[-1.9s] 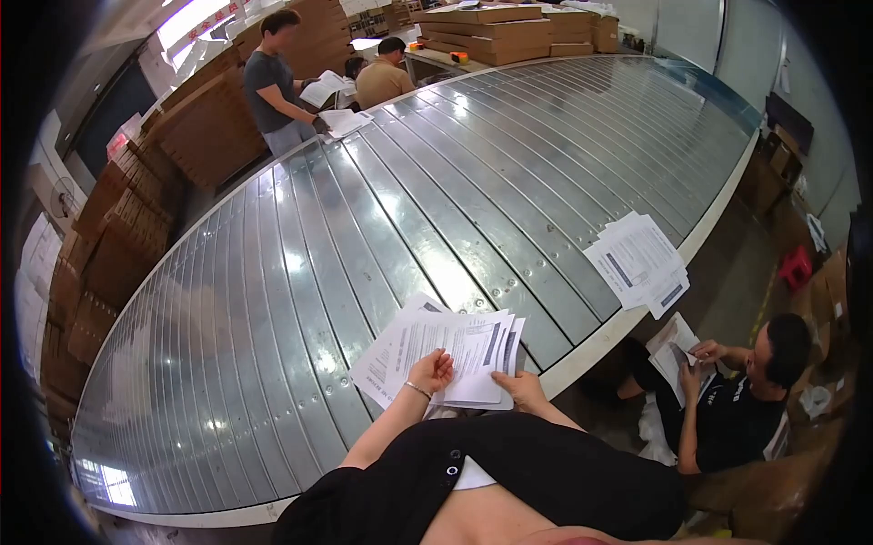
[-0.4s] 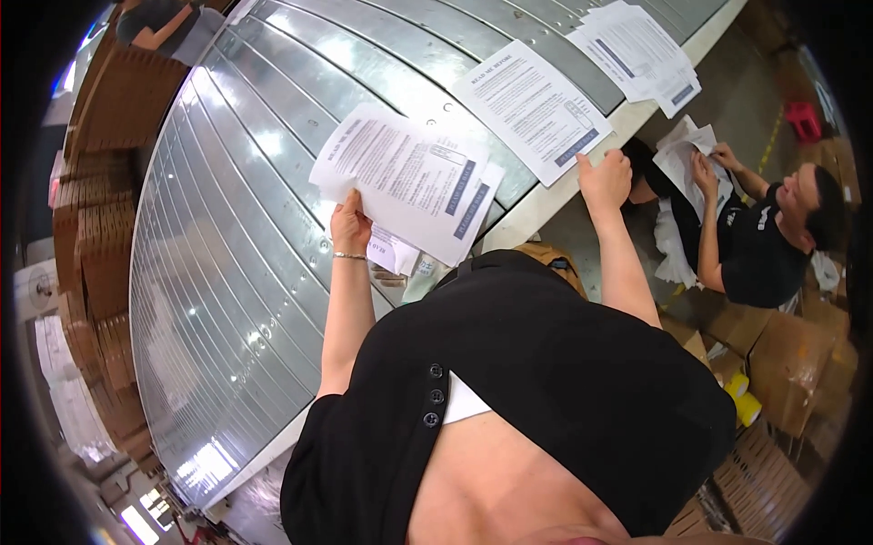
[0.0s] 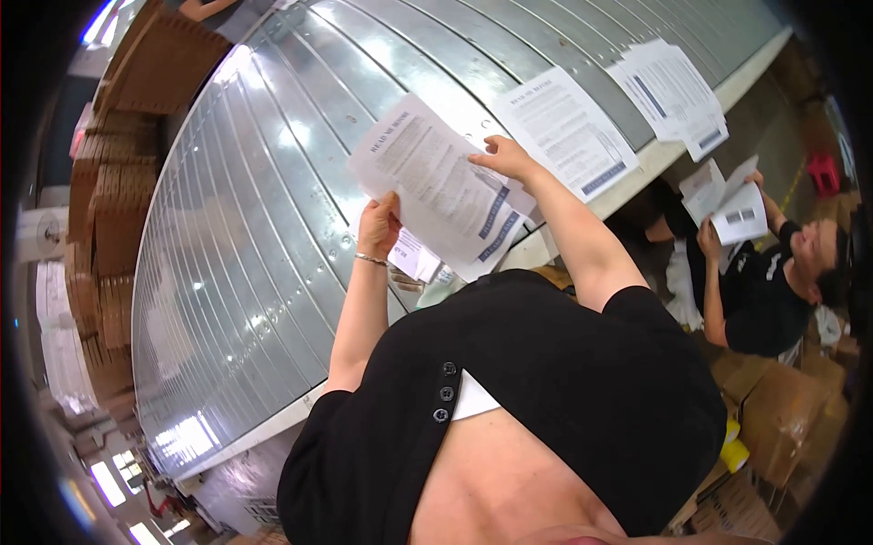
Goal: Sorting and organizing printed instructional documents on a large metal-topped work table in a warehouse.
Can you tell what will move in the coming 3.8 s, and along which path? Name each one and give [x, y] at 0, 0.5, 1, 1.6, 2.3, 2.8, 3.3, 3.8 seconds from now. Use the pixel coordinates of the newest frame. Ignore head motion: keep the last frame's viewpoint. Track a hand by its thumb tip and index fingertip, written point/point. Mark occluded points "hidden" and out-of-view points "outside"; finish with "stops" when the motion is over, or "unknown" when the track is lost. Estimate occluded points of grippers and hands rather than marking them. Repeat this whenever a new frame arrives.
bunch of printed instruction sheets: [439, 184] [434, 182] [435, 209] [418, 174] [407, 204] [401, 200] [407, 206] [368, 237]
printed instruction sheet: hidden [420, 168] [467, 157] [473, 171] [527, 171] [600, 143] [565, 118] [565, 118]
left hand: [391, 192]/[394, 186] [384, 200]/[385, 195] [396, 207]/[359, 197] [358, 185]/[413, 192] [388, 215]/[386, 221] [360, 218]/[359, 223] [377, 230]/[371, 237] [339, 261]/[339, 269]
right hand: [472, 158]/[486, 141] [484, 140]/[490, 144] [533, 144]/[530, 139] [506, 168]/[501, 162] [524, 166]/[527, 173] [591, 162]/[585, 169] [596, 171]/[618, 179] [600, 171]/[603, 183]

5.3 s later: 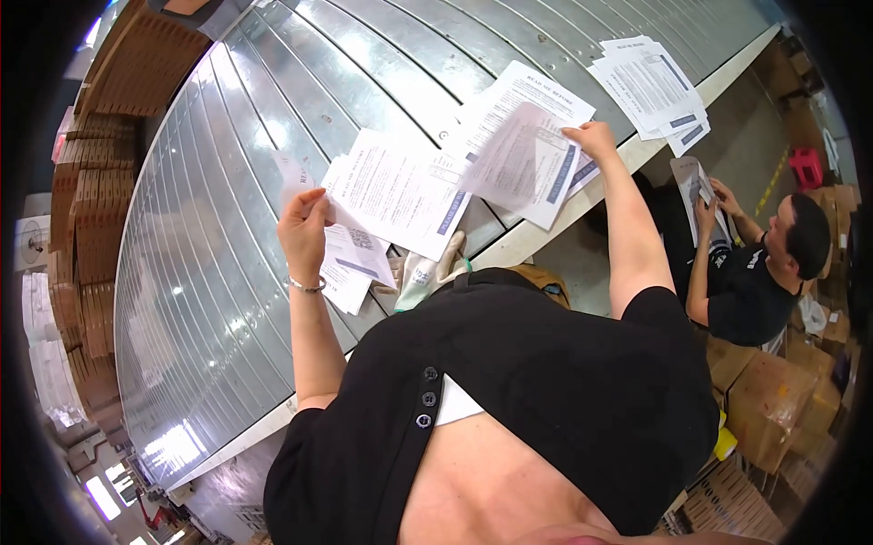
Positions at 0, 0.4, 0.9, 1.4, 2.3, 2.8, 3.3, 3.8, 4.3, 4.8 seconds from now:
bunch of printed instruction sheets: [311, 195] [345, 202] [457, 99] [508, 164] [523, 134] stops
few printed instruction sheets: [402, 191] [402, 191] [402, 191] [402, 191] [402, 191] [402, 191] [415, 187] [391, 195] [391, 180] [412, 171]
left hand: [323, 201]/[325, 193] [325, 183]/[324, 176] [365, 130]/[369, 104] [445, 121]/[441, 98] [459, 153]/[466, 123] [471, 151]/[451, 110] [406, 160]/[382, 135] [380, 228]/[380, 233] [362, 221]/[364, 217] [371, 208]/[375, 206]
right hand: [564, 133]/[571, 135] [575, 138]/[585, 141] [527, 130]/[533, 113] [547, 160]/[538, 152] [571, 148]/[589, 154] [576, 114]/[594, 103] [559, 122]/[566, 113] [421, 174]/[428, 164] [440, 162]/[445, 166] [454, 156]/[471, 161]

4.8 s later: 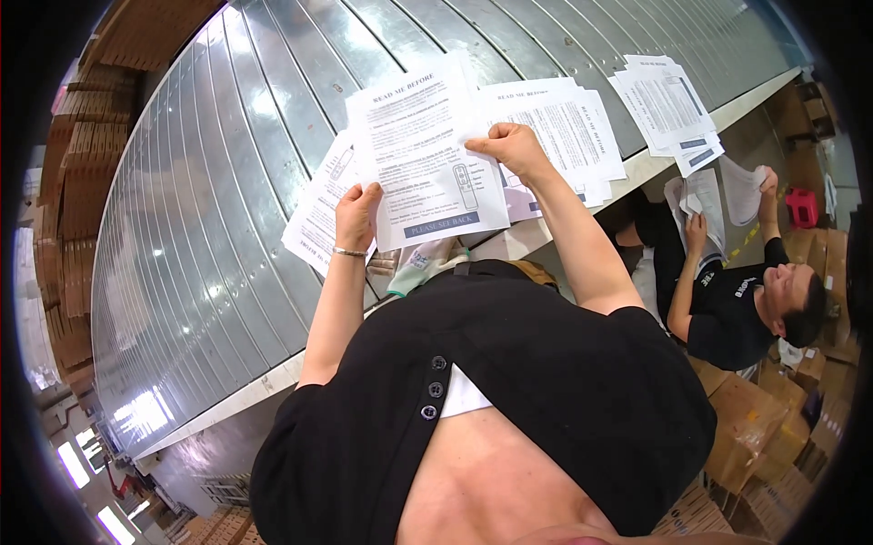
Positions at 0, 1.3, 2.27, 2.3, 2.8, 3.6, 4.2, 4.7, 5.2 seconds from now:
few printed instruction sheets: [426, 153] [459, 128] [546, 148] [545, 146] [539, 135] stops
stack of printed instruction sheets: [321, 207] [321, 207] [321, 207] [321, 207] [321, 207] [358, 209] [360, 196] [407, 159] [409, 166]
left hand: [375, 185]/[379, 184] [395, 123]/[411, 131] [507, 117]/[495, 113] [507, 116]/[497, 112] [490, 101]/[486, 84] [329, 248]/[309, 259] [319, 234]/[316, 231] [389, 200]/[389, 196] [381, 218]/[407, 246]
right hand: [471, 143]/[488, 151] [537, 143]/[549, 132] [566, 183]/[571, 166] [574, 191]/[578, 174] [564, 166]/[585, 144] [515, 180]/[535, 140] [517, 178]/[539, 142] [504, 168]/[506, 153] [436, 201]/[454, 201]

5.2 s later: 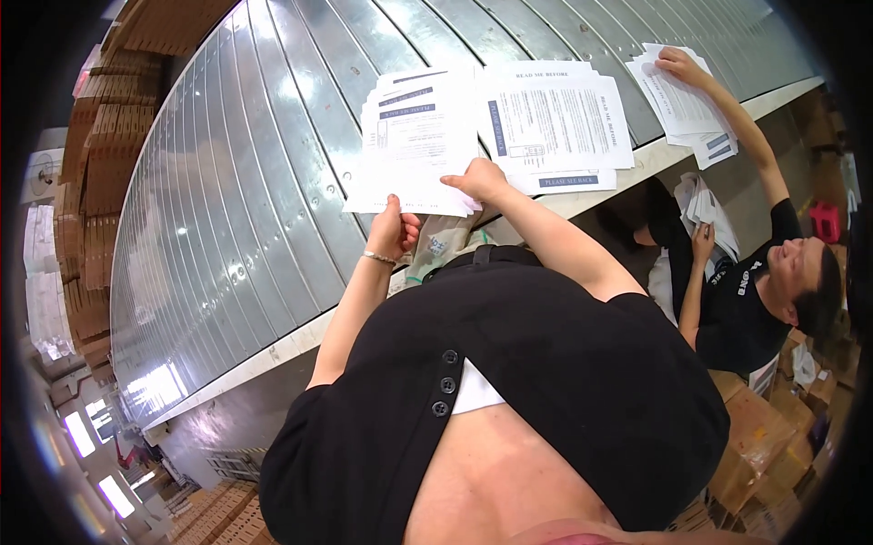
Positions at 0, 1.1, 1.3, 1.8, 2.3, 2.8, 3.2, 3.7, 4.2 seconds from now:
stack of printed instruction sheets: [416, 143] [409, 137] [391, 152] [413, 142] [409, 142] [405, 144] [408, 143] [394, 145] [408, 149]
printed instruction sheet: [413, 157] [404, 148] [450, 132] [543, 127] stops
left hand: [389, 195]/[413, 222] [379, 203]/[405, 223] [376, 202]/[400, 220] [377, 202]/[379, 211] [369, 211]/[372, 211] stops
right hand: [444, 180]/[464, 182] [457, 172]/[456, 166] [519, 136]/[519, 133] [606, 168]/[606, 167] [622, 170]/[621, 149] [432, 165]/[441, 181] [425, 182]/[442, 192] [428, 193]/[437, 203] [451, 187]/[462, 191]

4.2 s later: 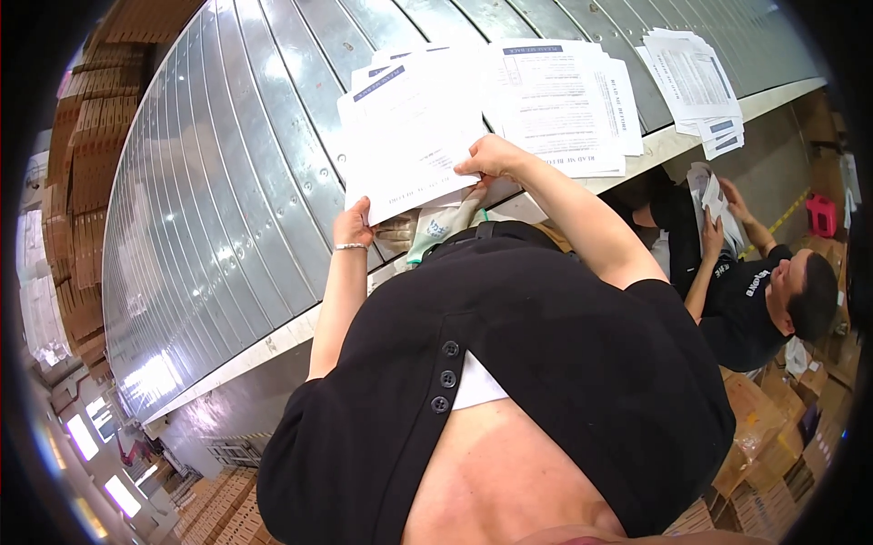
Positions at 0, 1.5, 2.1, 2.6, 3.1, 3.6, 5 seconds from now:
stack of printed instruction sheets: [412, 129] [438, 71] stops
printed instruction sheet: hidden [426, 172] [421, 153] [413, 151] [415, 156] [413, 155] [431, 86]
left hand: [365, 196]/[367, 194] [410, 139]/[407, 124] [399, 123]/[389, 109] [401, 118]/[396, 103] [408, 123]/[416, 95] [405, 122]/[415, 94] [396, 49]/[397, 55]
right hand: [457, 169]/[467, 173] [458, 160]/[461, 168] [460, 139]/[452, 143] [463, 121]/[445, 136] [458, 110]/[438, 118] [452, 113]/[432, 123] [612, 77]/[628, 74]

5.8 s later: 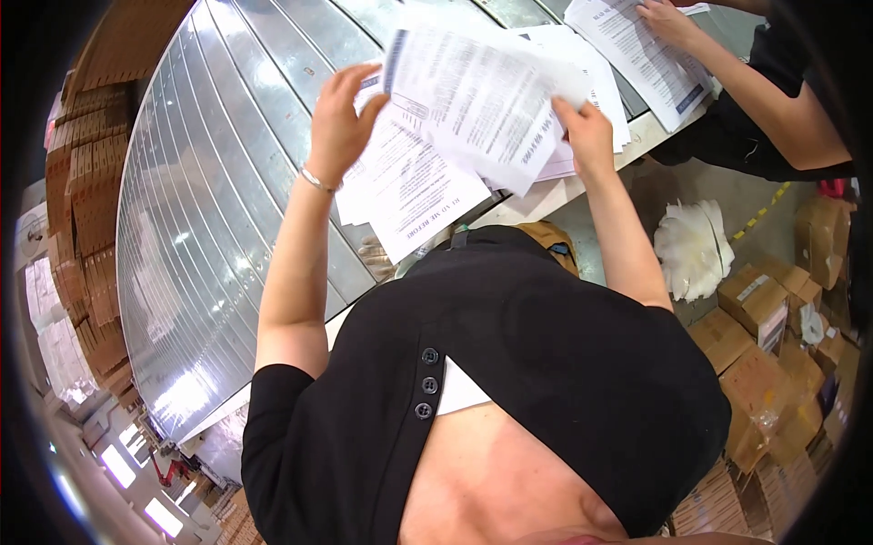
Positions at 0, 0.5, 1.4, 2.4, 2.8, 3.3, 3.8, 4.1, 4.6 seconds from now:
printed instruction sheet: [477, 106] [533, 118] [520, 119] [538, 125] [546, 116] [512, 86] [278, 74] [257, 103] [304, 85]
printed instruction sheet: [587, 82] [587, 82] [587, 82] [591, 120] [587, 113] [562, 150] [539, 159] [535, 148] [535, 115]
left hand: [386, 95]/[381, 69] [410, 212]/[394, 174] [464, 131]/[455, 100] [500, 64]/[497, 57] [513, 50]/[517, 37] [453, 30]/[454, 25] [214, 136]/[218, 123] [231, 163]/[232, 152] [270, 149]/[275, 137]
right hand: [556, 100]/[552, 105] [579, 156]/[578, 152] [533, 51]/[552, 43] [592, 82]/[598, 74] [587, 87]/[585, 82] [593, 90]/[590, 85] [596, 120]/[590, 111] [594, 109]/[588, 100] [521, 50]/[517, 42]

